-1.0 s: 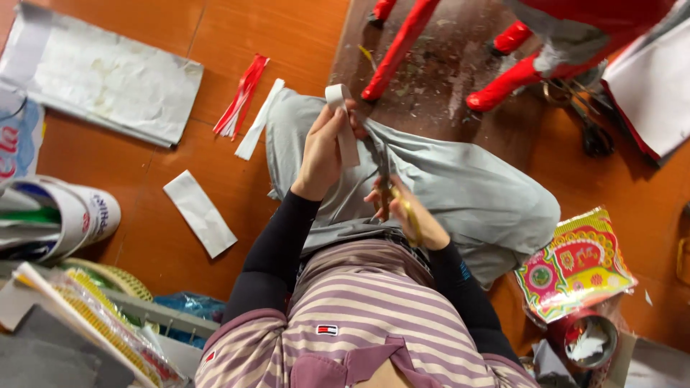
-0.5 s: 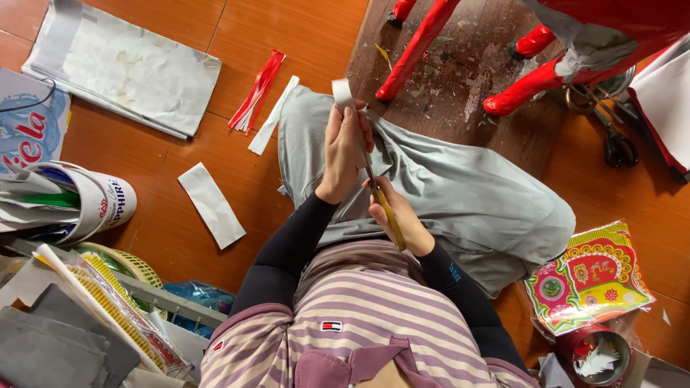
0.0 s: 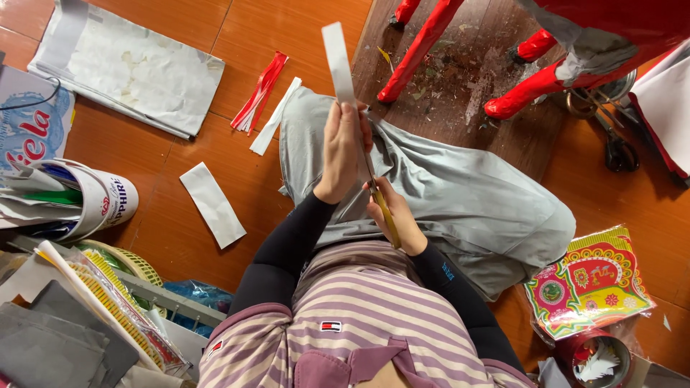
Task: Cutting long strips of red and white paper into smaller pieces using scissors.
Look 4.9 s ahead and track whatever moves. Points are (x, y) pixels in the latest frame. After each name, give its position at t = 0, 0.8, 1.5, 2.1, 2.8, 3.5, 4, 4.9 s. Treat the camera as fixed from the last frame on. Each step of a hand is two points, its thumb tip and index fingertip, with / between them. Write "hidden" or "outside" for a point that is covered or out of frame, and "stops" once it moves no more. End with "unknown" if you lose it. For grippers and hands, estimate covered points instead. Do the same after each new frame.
gold-handled scissors: (374, 186) (377, 192) (379, 191) (386, 190) (393, 186) (415, 161) (371, 182) (377, 184)
long white paper strip: (343, 86) (351, 120) (362, 156) (374, 156) (383, 172) (386, 120) (346, 81) (358, 124)
left hand: (345, 104)/(361, 108) (342, 99)/(359, 104) (350, 105)/(365, 114) (361, 118)/(366, 115) (381, 140)/(380, 143) (376, 149)/(382, 162) (349, 89)/(362, 98) (340, 90)/(358, 113)
right hand: (363, 203)/(366, 188) (364, 208)/(368, 190) (364, 200)/(369, 184) (370, 196)/(374, 181) (375, 188)/(381, 182) (415, 172)/(400, 157) (361, 200)/(362, 178) (361, 189)/(371, 177)

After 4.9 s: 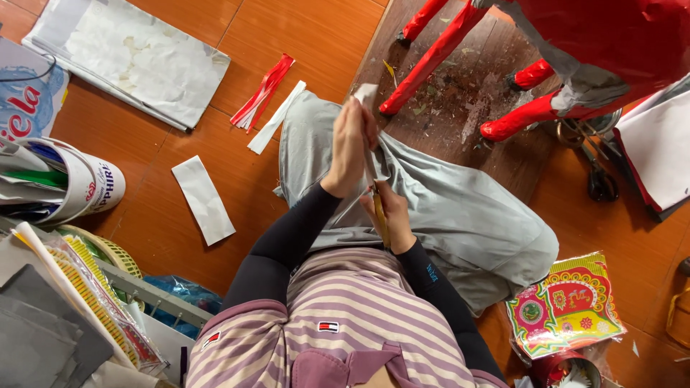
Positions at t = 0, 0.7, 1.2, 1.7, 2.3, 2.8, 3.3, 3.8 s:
gold-handled scissors: (376, 194) (379, 193) (381, 192) (390, 191) (390, 194) (456, 179) (437, 123) (401, 156)
long white paper strip: (367, 135) (370, 140) (373, 168) (386, 173) (384, 181) (382, 142) (329, 111) (255, 153)
left hand: (353, 101)/(367, 123) (359, 110)/(370, 128) (355, 115)/(373, 133) (372, 129)/(373, 130) (377, 140)/(379, 144) (373, 143)/(375, 134) (310, 127)/(323, 109) (288, 129)/(277, 118)
right hand: (361, 197)/(371, 187) (365, 200)/(373, 181) (364, 194)/(374, 178) (371, 196)/(381, 183) (376, 197)/(381, 187) (427, 192)/(435, 173) (407, 136)/(419, 118) (388, 167)/(391, 147)

